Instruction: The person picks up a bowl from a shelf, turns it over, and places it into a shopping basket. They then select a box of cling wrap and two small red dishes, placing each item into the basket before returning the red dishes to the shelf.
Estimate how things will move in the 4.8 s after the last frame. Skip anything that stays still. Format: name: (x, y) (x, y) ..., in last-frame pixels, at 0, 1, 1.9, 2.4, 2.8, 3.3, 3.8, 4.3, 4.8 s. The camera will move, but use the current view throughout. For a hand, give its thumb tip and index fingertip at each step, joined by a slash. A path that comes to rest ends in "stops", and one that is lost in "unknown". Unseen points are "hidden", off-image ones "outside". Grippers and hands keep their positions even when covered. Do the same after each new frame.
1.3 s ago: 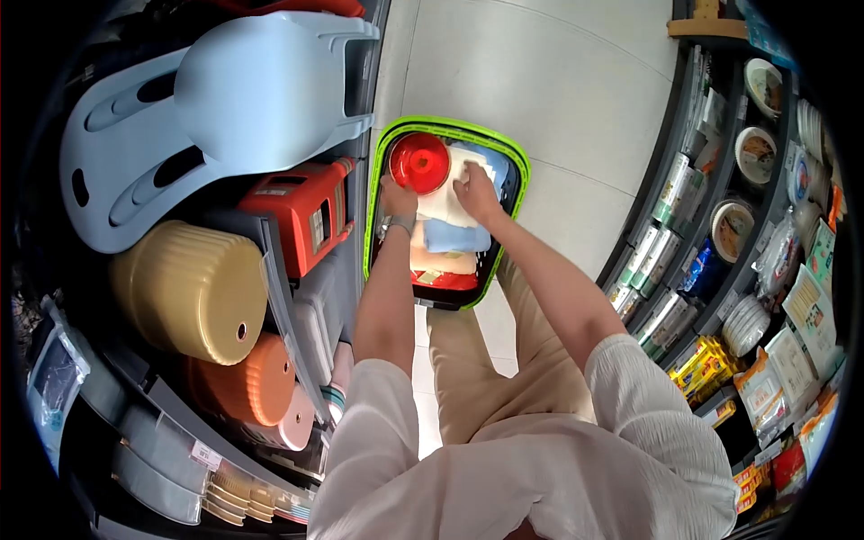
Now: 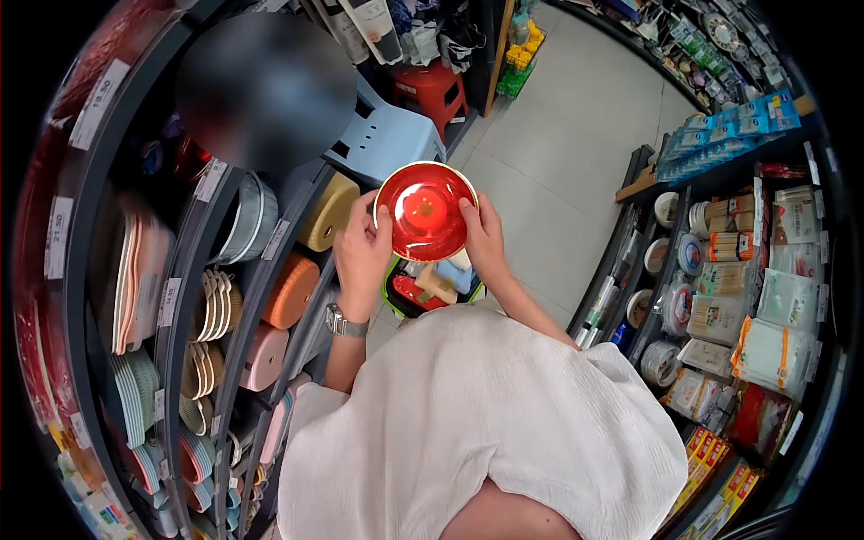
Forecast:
small red dishes with gold rims: (425, 211) (192, 130) stops
black and green shopping basket: (429, 281) (429, 281) (429, 281) (429, 281) (429, 281) (438, 268) (451, 260) (430, 282) (447, 298)
left hand: (388, 211)/(381, 202) (146, 183)/(140, 175) (293, 224)/(289, 222) (357, 363)/(352, 368) (389, 374)/(384, 383) (401, 381)/(396, 390) (371, 399)/(368, 403) (342, 333)/(341, 312) (378, 402)/(373, 396)
right hand: (466, 199)/(458, 196) (212, 105)/(220, 92) (363, 127)/(367, 120) (522, 281)/(528, 283) (505, 259)/(506, 260) (499, 242)/(500, 245) (477, 259)/(483, 260) (405, 370)/(416, 366) (435, 417)/(439, 413)

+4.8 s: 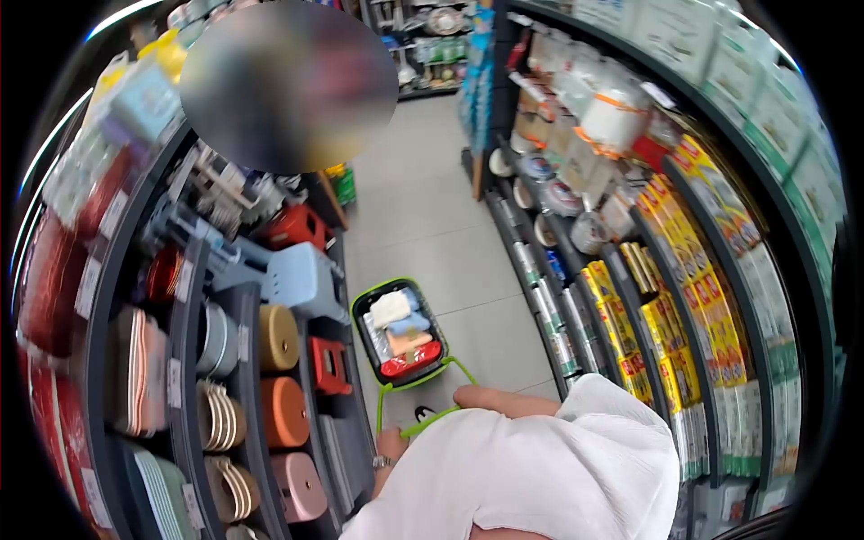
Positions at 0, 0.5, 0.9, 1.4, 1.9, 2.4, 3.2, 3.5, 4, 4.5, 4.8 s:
black and green shopping basket: (400, 333) (423, 341) (447, 370) (468, 426) (477, 461) (510, 487) outside outside outside outside outside
left hand: (406, 435)/(400, 436) (460, 458)/(448, 459) (488, 488)/(481, 486) (491, 535)/(482, 531) outside outside outside outside outside outside outside
right hand: (461, 409)/(463, 405) (510, 425)/(510, 423) (544, 450)/(543, 448) (544, 509)/(544, 505) outside outside/(582, 539) outside outside outside outside outside

